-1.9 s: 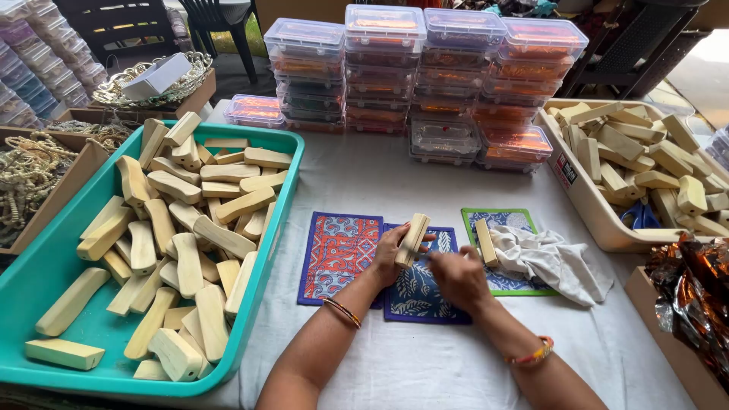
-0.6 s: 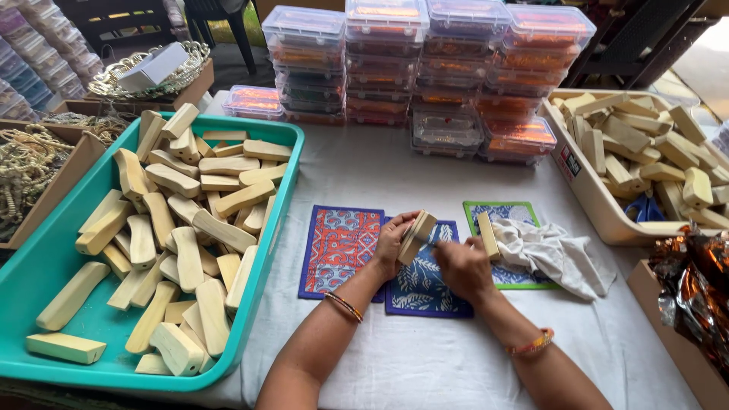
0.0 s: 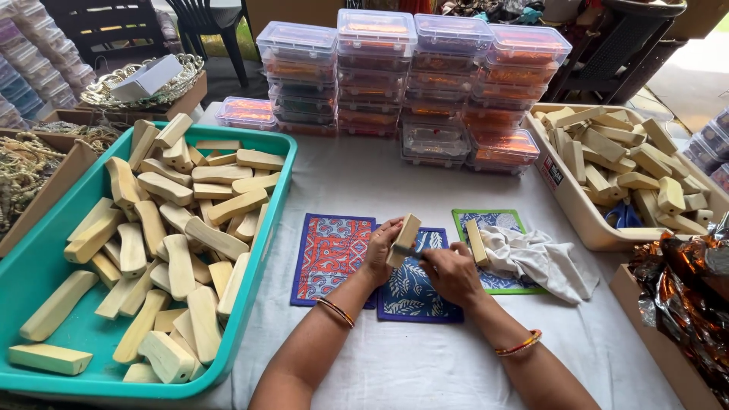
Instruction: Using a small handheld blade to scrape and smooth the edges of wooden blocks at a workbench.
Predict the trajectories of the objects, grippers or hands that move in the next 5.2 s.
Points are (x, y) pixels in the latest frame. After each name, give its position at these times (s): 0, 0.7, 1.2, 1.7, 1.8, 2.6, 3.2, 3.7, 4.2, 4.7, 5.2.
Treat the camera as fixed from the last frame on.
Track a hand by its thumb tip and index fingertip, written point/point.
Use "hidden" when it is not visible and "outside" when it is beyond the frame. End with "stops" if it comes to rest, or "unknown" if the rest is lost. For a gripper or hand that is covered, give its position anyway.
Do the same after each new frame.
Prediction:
pale slotted wooden block: (403, 240) (406, 242) (406, 244) (407, 245) (407, 245) (407, 244) (410, 245) (409, 244) (409, 245) (409, 265) (409, 265)
small metal blade: (410, 253) (406, 261) (412, 254) (428, 245) (418, 257) (417, 250) (409, 266) (414, 259) (424, 241) (418, 246) (425, 243)
left hand: (399, 223)/(408, 218) (400, 226)/(411, 221) (401, 227)/(413, 221) (404, 230)/(413, 227) (403, 229)/(414, 224) (403, 228)/(413, 219) (406, 230)/(415, 221) (406, 230)/(414, 221) (406, 229)/(415, 221) (455, 409)/(452, 396) outside
right hand: (419, 263)/(425, 258) (416, 268)/(421, 264) (419, 264)/(423, 261) (432, 253)/(436, 251) (428, 263)/(433, 260) (424, 261)/(428, 261) (417, 276)/(424, 270) (421, 267)/(427, 265) (429, 254)/(436, 254) (426, 261)/(431, 258) (432, 259)/(438, 257)

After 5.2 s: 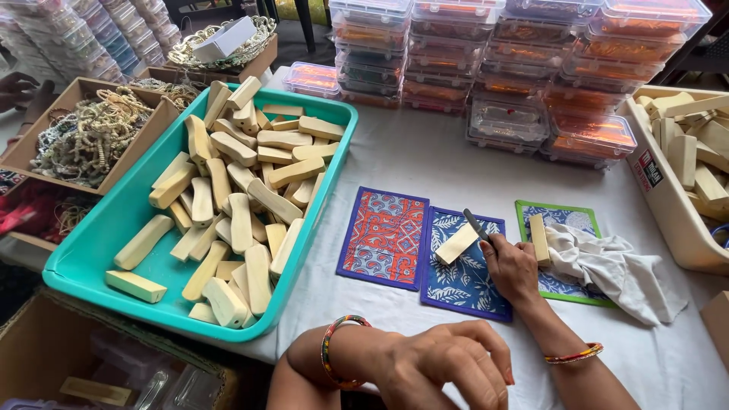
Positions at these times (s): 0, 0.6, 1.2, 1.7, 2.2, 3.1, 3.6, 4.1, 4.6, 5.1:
pale slotted wooden block: (458, 243) (458, 243) (473, 235) (461, 226) stops
small metal blade: (476, 225) (488, 230) (492, 216) (455, 244) (491, 221) (452, 251) (461, 244) (483, 227) (483, 221) (477, 223)
left hand: outside (480, 207)/(491, 211) (474, 244)/(472, 219) (456, 212)/(469, 204) (458, 212)/(468, 201) (457, 215)/(474, 209) (457, 215)/(472, 208) (455, 214)/(469, 204) (456, 215)/(469, 207) (451, 212)/(466, 205)
right hand: (482, 243)/(488, 242) (488, 239)/(493, 240) (496, 234)/(498, 236) (462, 257)/(470, 249) (495, 241)/(497, 239) (459, 262)/(470, 258) (470, 253)/(477, 254) (485, 241)/(490, 241) (486, 237)/(492, 239) (479, 239)/(487, 238)

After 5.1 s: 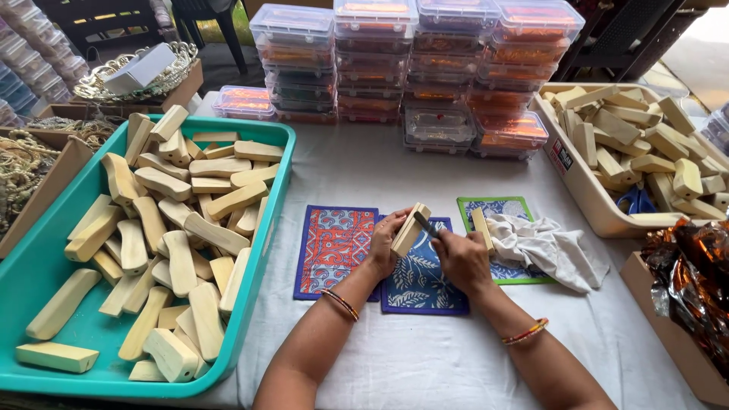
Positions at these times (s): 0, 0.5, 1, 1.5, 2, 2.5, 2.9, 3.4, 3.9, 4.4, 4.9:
pale slotted wooden block: (410, 230) (410, 227) (411, 228) (412, 228) (411, 229) (412, 228) (413, 220) (409, 225) (413, 231) (421, 232) (429, 234)
pale slotted wooden block: (482, 230) (482, 230) (482, 230) (482, 230) (482, 230) (482, 230) (482, 230) (482, 230) (482, 230) (490, 221) (443, 223)
small metal blade: (427, 225) (429, 223) (426, 228) (432, 227) (423, 230) (417, 233) (435, 221) (434, 222) (426, 227) (486, 201) (483, 200)
left hand: (402, 218)/(415, 210) (391, 210)/(413, 208) (384, 204)/(417, 209) (380, 204)/(416, 209) (380, 204)/(417, 209) (390, 206)/(416, 207) (420, 230)/(413, 210) (407, 213)/(422, 214) (408, 217)/(419, 201) (426, 226)/(422, 203) (437, 234)/(441, 225)
right hand: (431, 240)/(438, 238) (435, 238)/(442, 237) (430, 240)/(436, 239) (435, 237)/(440, 241) (429, 241)/(435, 246) (427, 244)/(436, 249) (442, 237)/(446, 231) (443, 239)/(443, 236) (433, 242)/(440, 245) (480, 228)/(500, 217) (454, 232)/(466, 228)

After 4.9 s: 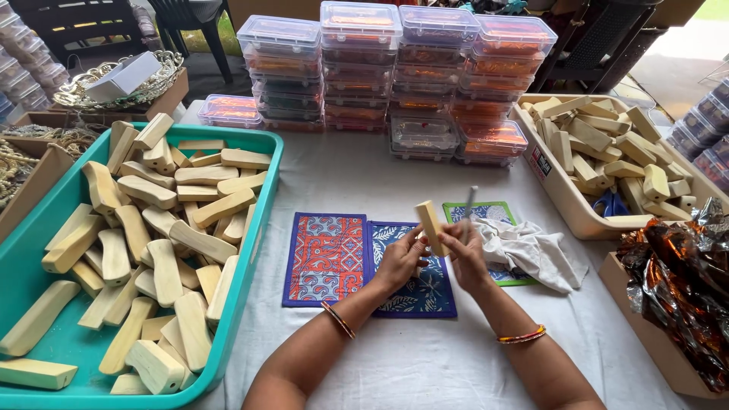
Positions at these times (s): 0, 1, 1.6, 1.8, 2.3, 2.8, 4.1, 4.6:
pale slotted wooden block: (418, 239) (406, 229) (413, 232) (412, 233) stops
pale slotted wooden block: (432, 228) (447, 193) stops
small metal blade: (469, 205) (419, 230) (422, 223) (408, 246) (406, 251) (407, 248) (420, 226) (422, 225)
left hand: (426, 239)/(429, 230) (394, 221)/(406, 211) (404, 227)/(415, 217) (401, 228)/(414, 217) (400, 228)/(413, 220) (401, 224)/(411, 213) stops
right hand: (443, 236)/(454, 232) (423, 241)/(435, 252) (425, 234)/(435, 236) (413, 253)/(423, 252) (410, 262)/(420, 260) (412, 257)/(422, 262) (425, 238)/(438, 245) (426, 238)/(437, 245)

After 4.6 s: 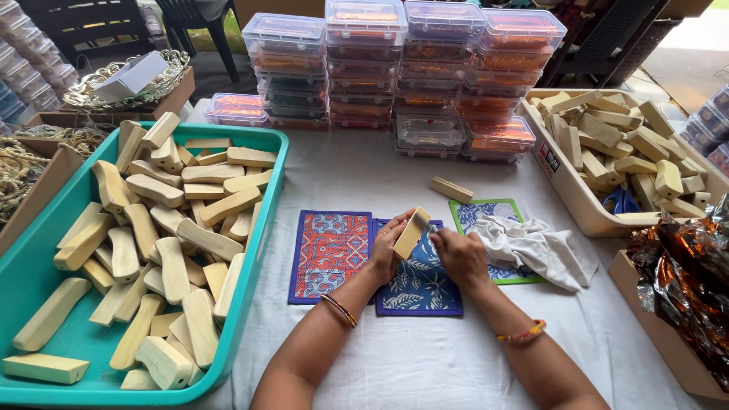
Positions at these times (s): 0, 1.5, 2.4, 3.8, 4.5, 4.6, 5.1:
small metal blade: (425, 224) (427, 225) (423, 228) (419, 235) (416, 238) (411, 246) (407, 247)
right hand: (430, 237)/(440, 244) (431, 239)/(441, 245) (428, 244)/(437, 250) (422, 246)/(432, 249) (419, 249)/(433, 252) (415, 256)/(428, 258) (413, 256)/(426, 256)

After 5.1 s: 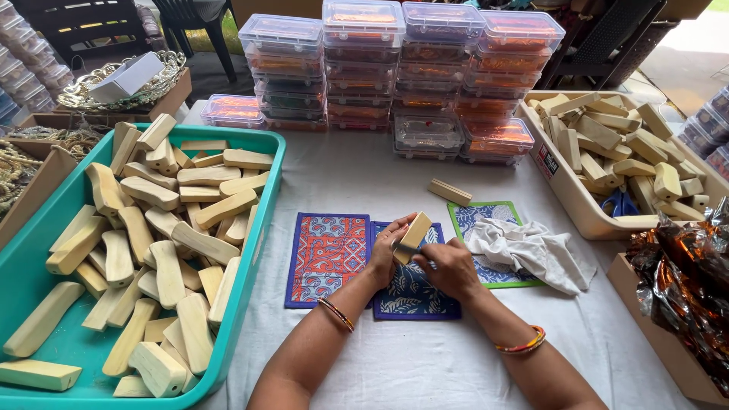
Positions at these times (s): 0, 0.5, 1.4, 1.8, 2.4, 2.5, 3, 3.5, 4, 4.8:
small metal blade: (407, 248) (417, 241) (414, 240) (415, 242) (428, 229) (423, 232) (411, 249) (427, 229) (404, 252) (426, 226)
left hand: (405, 225)/(417, 215) (407, 226)/(419, 216) (404, 225)/(415, 214) (397, 219)/(412, 209) (402, 221)/(408, 213) (406, 224)/(411, 216) (381, 211)/(411, 213) (380, 211)/(414, 215) (382, 211)/(413, 214) (372, 211)/(411, 214)
right hand: (412, 258)/(425, 257) (419, 253)/(432, 255) (419, 251)/(432, 254) (420, 252)/(431, 256) (433, 243)/(440, 246) (427, 246)/(437, 248) (415, 261)/(428, 264) (428, 239)/(441, 247) (409, 263)/(423, 264) (428, 237)/(438, 244)

